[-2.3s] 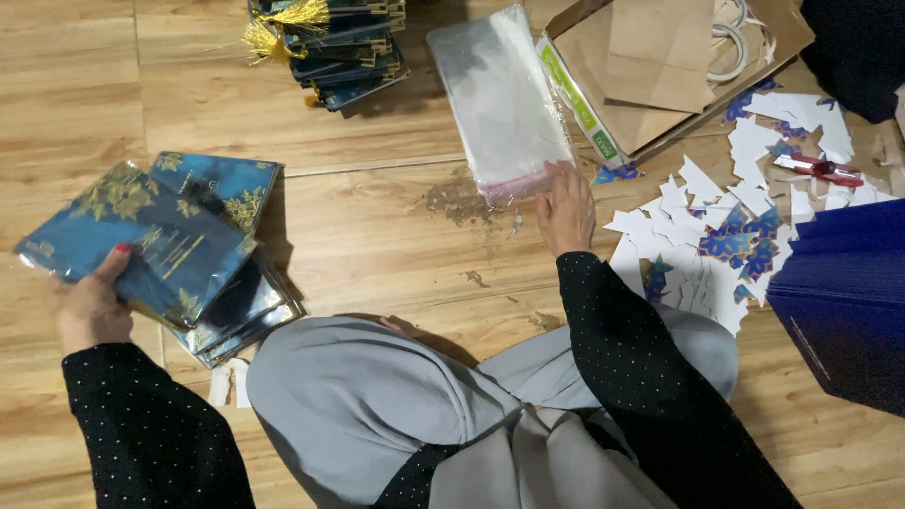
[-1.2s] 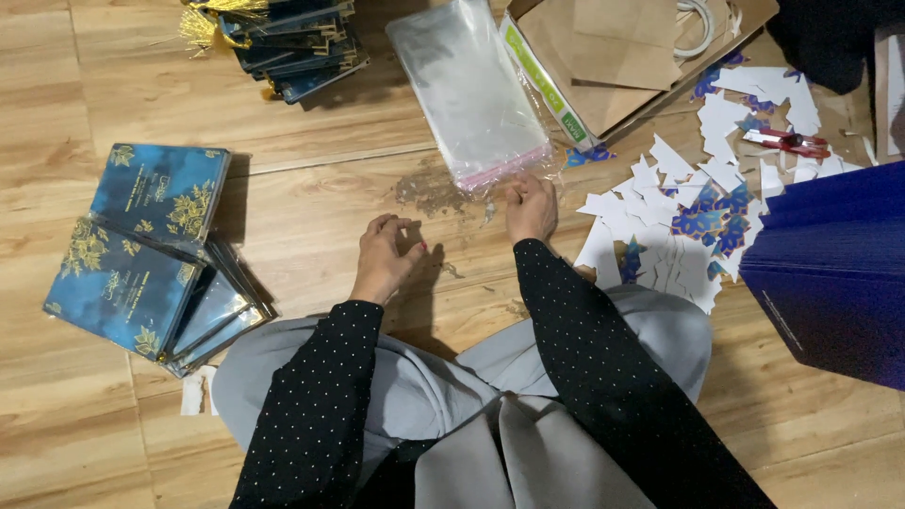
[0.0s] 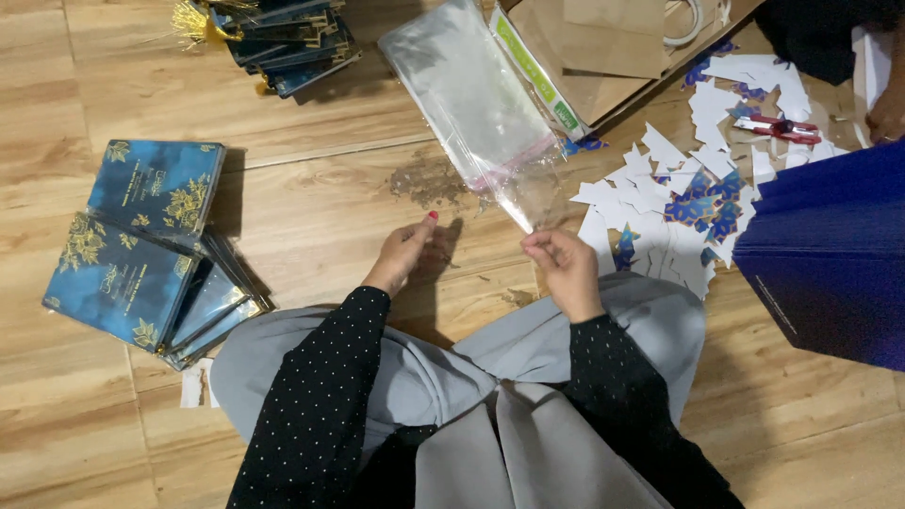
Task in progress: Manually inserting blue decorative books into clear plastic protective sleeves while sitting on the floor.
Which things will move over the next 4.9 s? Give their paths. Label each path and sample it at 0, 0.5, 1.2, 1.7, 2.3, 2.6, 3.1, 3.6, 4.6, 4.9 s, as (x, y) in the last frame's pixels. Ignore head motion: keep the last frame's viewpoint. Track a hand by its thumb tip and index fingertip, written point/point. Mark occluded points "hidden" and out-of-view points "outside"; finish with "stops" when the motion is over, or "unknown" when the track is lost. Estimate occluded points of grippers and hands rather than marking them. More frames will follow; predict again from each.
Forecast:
single clear plastic sleeve: (488, 148) (489, 150) (457, 281) (346, 201) (380, 174) (387, 190) (397, 201) (375, 252) (390, 241) (398, 256)
stack of clear sleeves with pink strips: (468, 93) (468, 93) (450, 127) (448, 68) stops
left hand: (435, 215)/(436, 232) (431, 229)/(451, 244) (401, 212)/(410, 218) (257, 190)/(261, 185) (303, 201)/(294, 200) (296, 215)/(289, 215) (317, 224)/(305, 217) (449, 235)/(423, 229) outside outside
right hand: (524, 249)/(524, 239) (509, 229)/(513, 231) (488, 282)/(488, 298) (480, 158)/(495, 140) (469, 190)/(466, 177) (494, 170)/(493, 165) (484, 172)/(488, 169) (432, 202)/(439, 204) (476, 207)/(478, 184) (455, 143)/(452, 121)

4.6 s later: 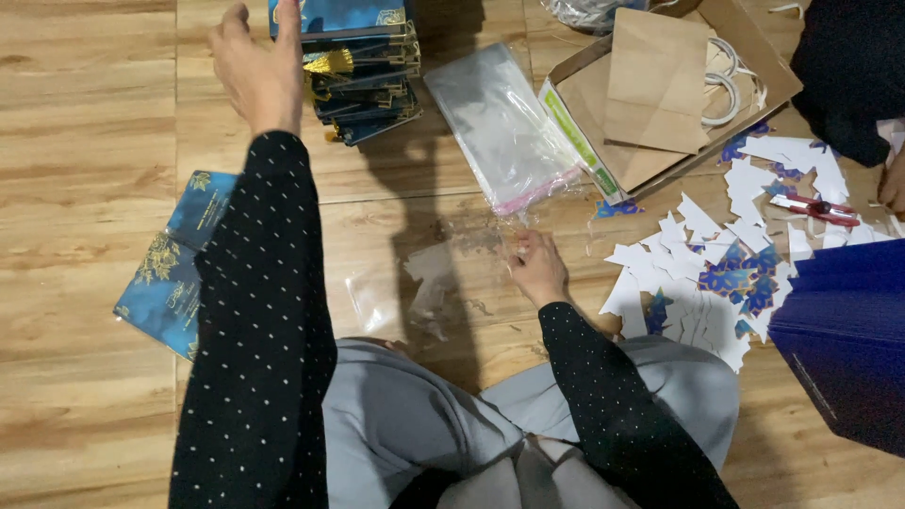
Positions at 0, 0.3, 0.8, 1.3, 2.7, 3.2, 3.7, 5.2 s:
single clear plastic sleeve: (431, 283) (437, 298) (437, 298) (437, 298) (437, 298) (437, 298) (434, 305) (447, 300)
blue book with gold flowers: (339, 14) (340, 13) (340, 17) (411, 33) (562, 292) (646, 267) (573, 296) (598, 294)
left hand: outside/(242, 7) (301, 10)/(282, 26) (284, 13)/(285, 24) (363, 39)/(356, 70) (498, 272)/(495, 280) (518, 291)/(494, 283) (490, 292)/(482, 289) (550, 278)/(551, 288)
right hand: (515, 258)/(518, 236) (504, 200)/(503, 180) (432, 68)/(441, 25) (464, 26)/(473, 36) (591, 297)/(586, 282) (674, 276)/(685, 270) (623, 291)/(627, 287) (629, 328)/(608, 281)

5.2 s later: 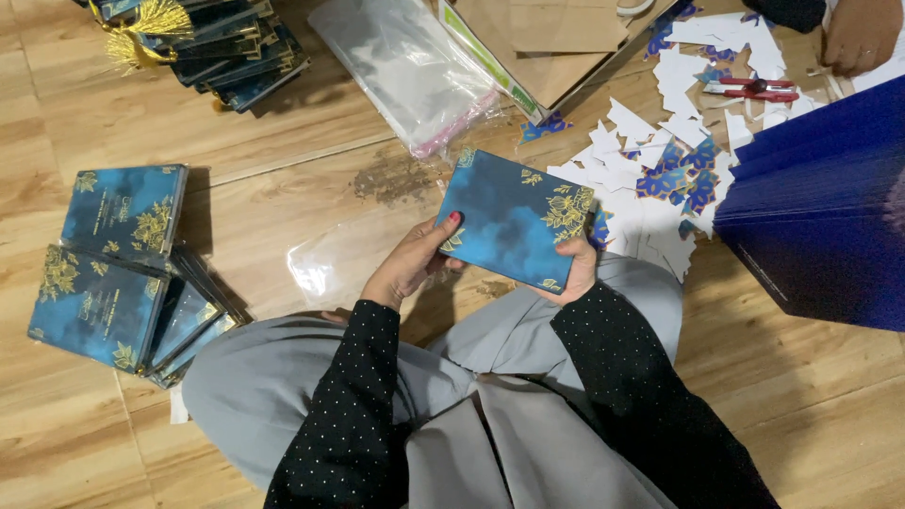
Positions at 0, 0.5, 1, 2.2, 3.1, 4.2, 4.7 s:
single clear plastic sleeve: (368, 257) (368, 257) (366, 260) (334, 208) (337, 213) (331, 204) (332, 207)
blue book with gold flowers: (515, 221) (536, 188) (512, 204) (492, 220) (478, 239) stops
left hand: (462, 213)/(470, 224) (451, 215)/(422, 220) (426, 234)/(411, 233) (394, 230)/(386, 227) (415, 243)/(389, 221) (399, 230)/(389, 226) (415, 252)/(392, 228)
right hand: (549, 250)/(524, 206) (552, 240)/(546, 197) (537, 245)/(524, 211) (524, 247)/(508, 228) (515, 254)/(501, 245) (517, 251)/(511, 245) (519, 250)/(509, 243)

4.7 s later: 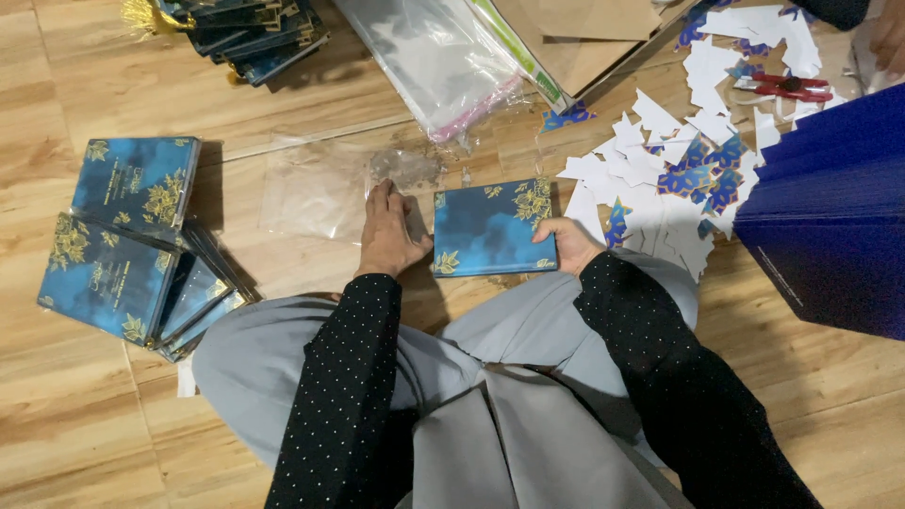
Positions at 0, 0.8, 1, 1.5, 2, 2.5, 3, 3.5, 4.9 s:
single clear plastic sleeve: (346, 188) (344, 190) (357, 169) (369, 185) (373, 177) (374, 136) (375, 149) (375, 142) (364, 167)
blue book with gold flowers: (495, 228) (488, 240) (487, 239) (494, 217) (494, 216) (493, 205) (487, 195) (488, 192) (492, 200)
left hand: (427, 239)/(404, 213) (406, 217)/(398, 213) (414, 211)/(406, 211) (424, 223)/(427, 217) (420, 236)/(422, 216) (422, 207)/(423, 197) (405, 230)/(402, 189) (387, 200)/(415, 212) (403, 219)/(404, 224)
right hand: (534, 242)/(523, 234) (527, 252)/(521, 247) (525, 247)/(522, 245) (528, 239)/(516, 224) (525, 238)/(510, 223) (518, 232)/(504, 215) (513, 222)/(504, 207) (517, 217)/(508, 202) (518, 226)/(513, 211)

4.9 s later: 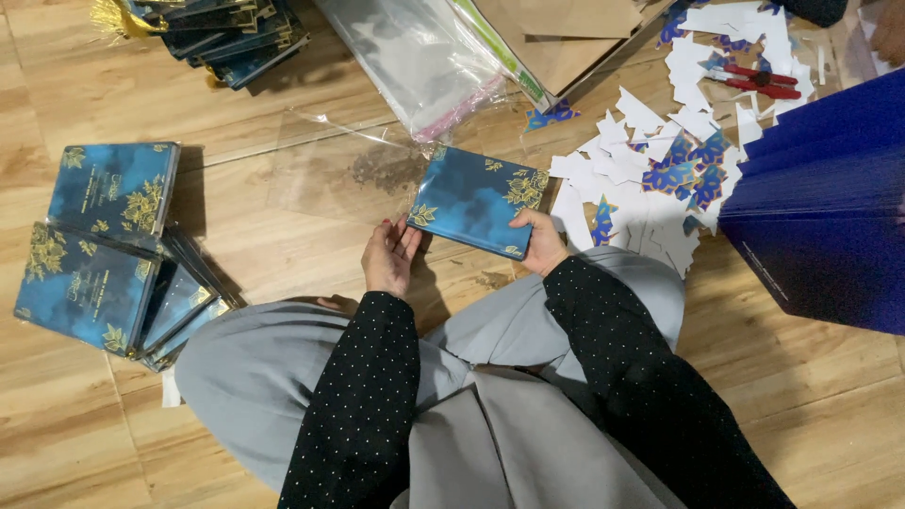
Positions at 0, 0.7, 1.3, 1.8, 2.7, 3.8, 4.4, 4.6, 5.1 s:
single clear plastic sleeve: (348, 170) (340, 177) (336, 177) (341, 167) (347, 171) (335, 163) (336, 158) (345, 158) (346, 142)
blue book with gold flowers: (478, 201) (472, 201) (472, 202) (485, 211) (467, 243) (465, 233) (456, 248) stops
left hand: (389, 221)/(391, 226) (386, 219)/(387, 213) (391, 219)/(391, 214) (377, 231)/(325, 220) (411, 226)/(404, 212) (396, 213)/(375, 181) (383, 211)/(384, 208) (392, 213)/(391, 208) (402, 211)/(390, 189)
right hand: (504, 227)/(499, 212) (502, 228)/(493, 213) (501, 228)/(492, 213) (515, 235)/(504, 219) (488, 236)/(492, 223) (486, 224)/(480, 210) (454, 226)/(457, 212) (458, 227)/(462, 215) (450, 227)/(457, 214)

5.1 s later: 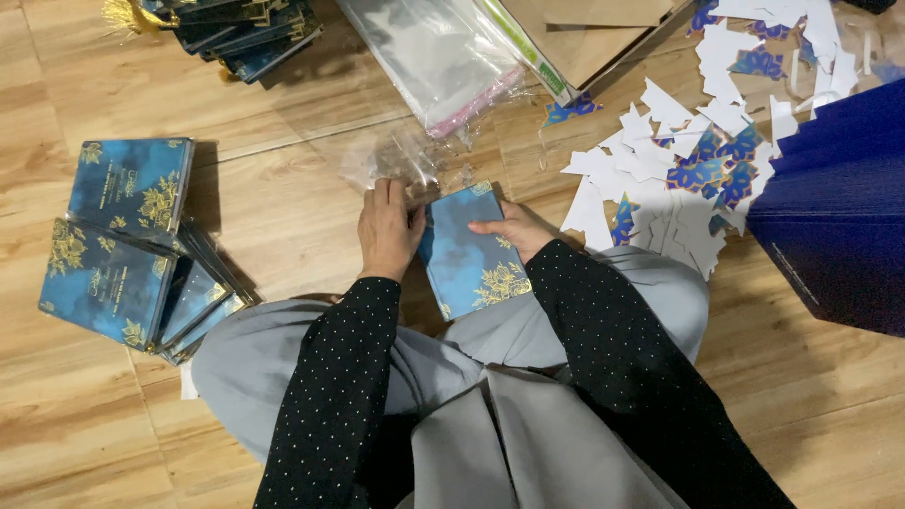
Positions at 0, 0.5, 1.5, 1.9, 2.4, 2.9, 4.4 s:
single clear plastic sleeve: (361, 139) (366, 142) (360, 159) (332, 229) (326, 232) (322, 222) (311, 216)
left hand: (418, 209)/(406, 187) (412, 187)/(414, 182) (424, 200)/(425, 189) (414, 197)/(412, 173) (397, 220)/(393, 217) (397, 201)/(398, 202) (411, 229)/(385, 202)
right hand: (466, 227)/(473, 213) (467, 222)/(474, 206) (467, 214)/(473, 199) (452, 201)/(446, 197) (452, 209)/(444, 207) (453, 200)/(446, 200) (451, 295)/(474, 192)

